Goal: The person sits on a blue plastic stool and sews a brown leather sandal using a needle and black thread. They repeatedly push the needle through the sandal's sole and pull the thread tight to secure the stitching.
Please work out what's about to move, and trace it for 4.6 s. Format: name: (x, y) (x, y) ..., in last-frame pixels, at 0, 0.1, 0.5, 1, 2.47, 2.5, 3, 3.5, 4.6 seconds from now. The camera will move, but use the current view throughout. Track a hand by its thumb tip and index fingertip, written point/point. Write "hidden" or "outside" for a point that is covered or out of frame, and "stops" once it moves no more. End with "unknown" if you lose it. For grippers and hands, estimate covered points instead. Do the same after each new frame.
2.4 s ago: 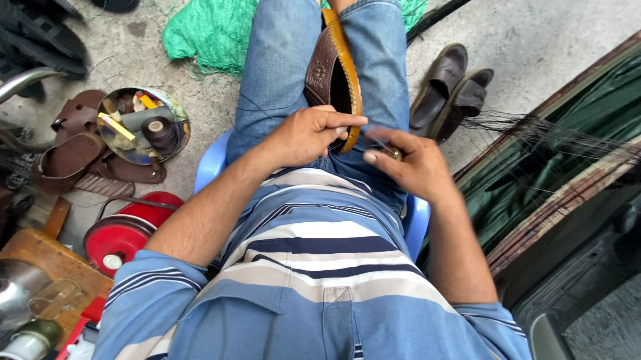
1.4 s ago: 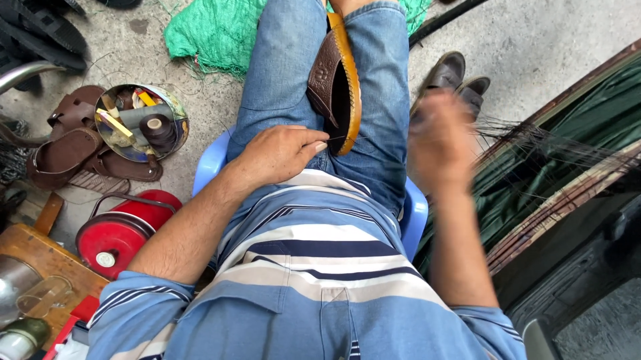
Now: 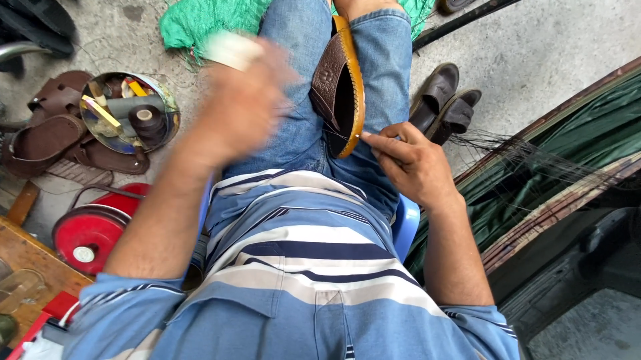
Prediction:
sewing awl needle with handle: (367, 138) (365, 140) (366, 141) (370, 143) (396, 152) (399, 150) (359, 147) (376, 148) (374, 126)
black sewing thread: (335, 132) (268, 98) (269, 105) (269, 108) (279, 111) (279, 112) (335, 136) (339, 139) (283, 103)
left hand: (271, 100)/(278, 62) (338, 150)/(344, 125) (347, 149)/(347, 141) (357, 147)/(359, 142) (346, 139)/(366, 121) (344, 143)/(363, 115) (330, 141)/(337, 112) (322, 145)/(333, 141) (200, 58)/(204, 45)
right hand: (377, 152)/(365, 138) (376, 153)/(364, 140) (376, 155)/(362, 140) (376, 157)/(369, 143) (375, 148)/(377, 141) (374, 148)/(376, 141) (350, 144)/(347, 135) (364, 145)/(367, 123) (388, 140)/(376, 122)

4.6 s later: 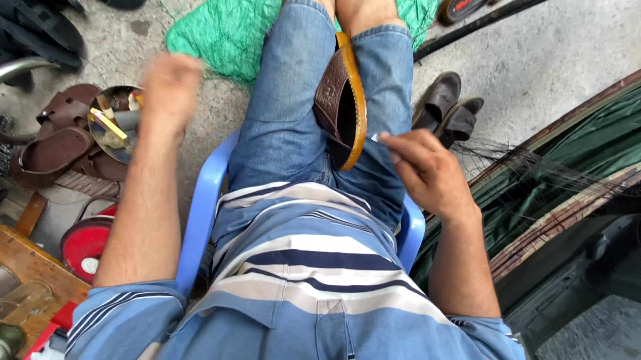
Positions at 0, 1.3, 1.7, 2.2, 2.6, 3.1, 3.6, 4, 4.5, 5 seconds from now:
brown leather sandal with yellow sole: (342, 100) (348, 95) (354, 97) (354, 101) (350, 100) (348, 97) (347, 97) (362, 98) (347, 101) (352, 98)
sewing awl needle with handle: (382, 140) (370, 154) (369, 155) (370, 159) (414, 165) (392, 167) (509, 162) (391, 165) (390, 173) (373, 157)
black sewing thread: (290, 115) (279, 103) (291, 108) (285, 122) (391, 160) (363, 161) (345, 155) (358, 158) (292, 126) (294, 122)
left hand: (210, 72)/(213, 60) (356, 163)/(357, 158) (350, 165)/(348, 161) (355, 158)/(365, 147) (352, 150)/(375, 137) (337, 179)/(352, 131) (331, 161)/(339, 155) (325, 166)/(339, 171) (347, 159)/(355, 139) (208, 85)/(190, 78)
right hand: (395, 154)/(384, 136) (372, 173)/(368, 160) (376, 170)/(368, 158) (374, 170)/(368, 157) (421, 186)/(404, 165) (384, 168)/(373, 164) (533, 138)/(531, 124) (370, 161)/(367, 156) (371, 168)/(369, 166) (382, 172)/(372, 155)

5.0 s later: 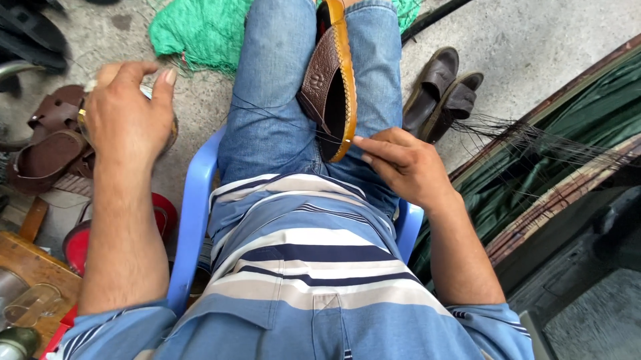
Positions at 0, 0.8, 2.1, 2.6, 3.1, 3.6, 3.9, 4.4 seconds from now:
sewing awl needle with handle: (357, 142) (358, 136) (412, 134) (382, 148) (364, 153) (370, 147) (373, 144) (376, 154)
black sewing thread: (275, 113) (257, 116) (385, 134) (346, 143) (322, 141) (326, 139) (339, 142) (269, 116)
left hand: (179, 80)/(161, 75) (348, 147)/(349, 143) (341, 135)/(364, 119) (327, 161)/(338, 116) (319, 162)/(327, 115) (307, 151)/(314, 146) (305, 167)/(310, 180) (334, 145)/(339, 128)
right hand: (367, 157)/(355, 141) (371, 155)/(354, 138) (413, 155)/(398, 139) (365, 145)/(366, 147) (342, 151)/(332, 142) (454, 121)/(455, 87) (352, 141)/(352, 138) (358, 155)/(360, 151)

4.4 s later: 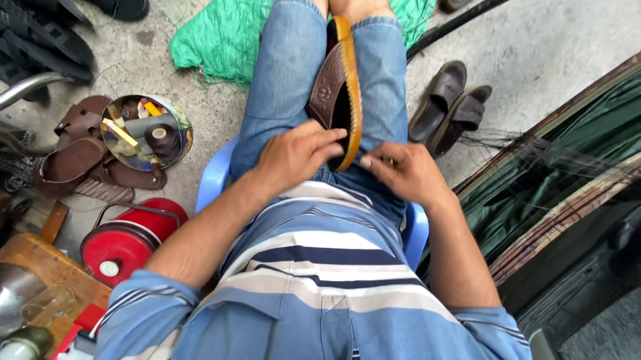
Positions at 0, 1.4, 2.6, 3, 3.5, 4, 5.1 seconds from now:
brown leather sandal with yellow sole: (337, 92) (336, 86) (340, 84) (342, 80) (338, 84) (339, 88) (331, 82)
sewing awl needle with handle: (384, 160) (363, 141) (364, 138) (406, 141) (388, 147) (470, 140) (383, 155)
black sewing thread: (280, 122) (267, 118) (269, 114) (387, 139) (356, 146) (348, 140) (275, 117)
left hand: (342, 150)/(348, 134) (348, 150)/(353, 145) (340, 134)/(350, 113) (349, 134)/(373, 119) (336, 162)/(348, 116) (328, 145)/(334, 141) (351, 159)/(357, 141)
right hand: (366, 161)/(368, 156) (381, 153)/(362, 137) (370, 150)/(364, 138) (419, 162)/(403, 138) (377, 149)/(371, 147) (495, 96)/(495, 99) (368, 154)/(369, 149)

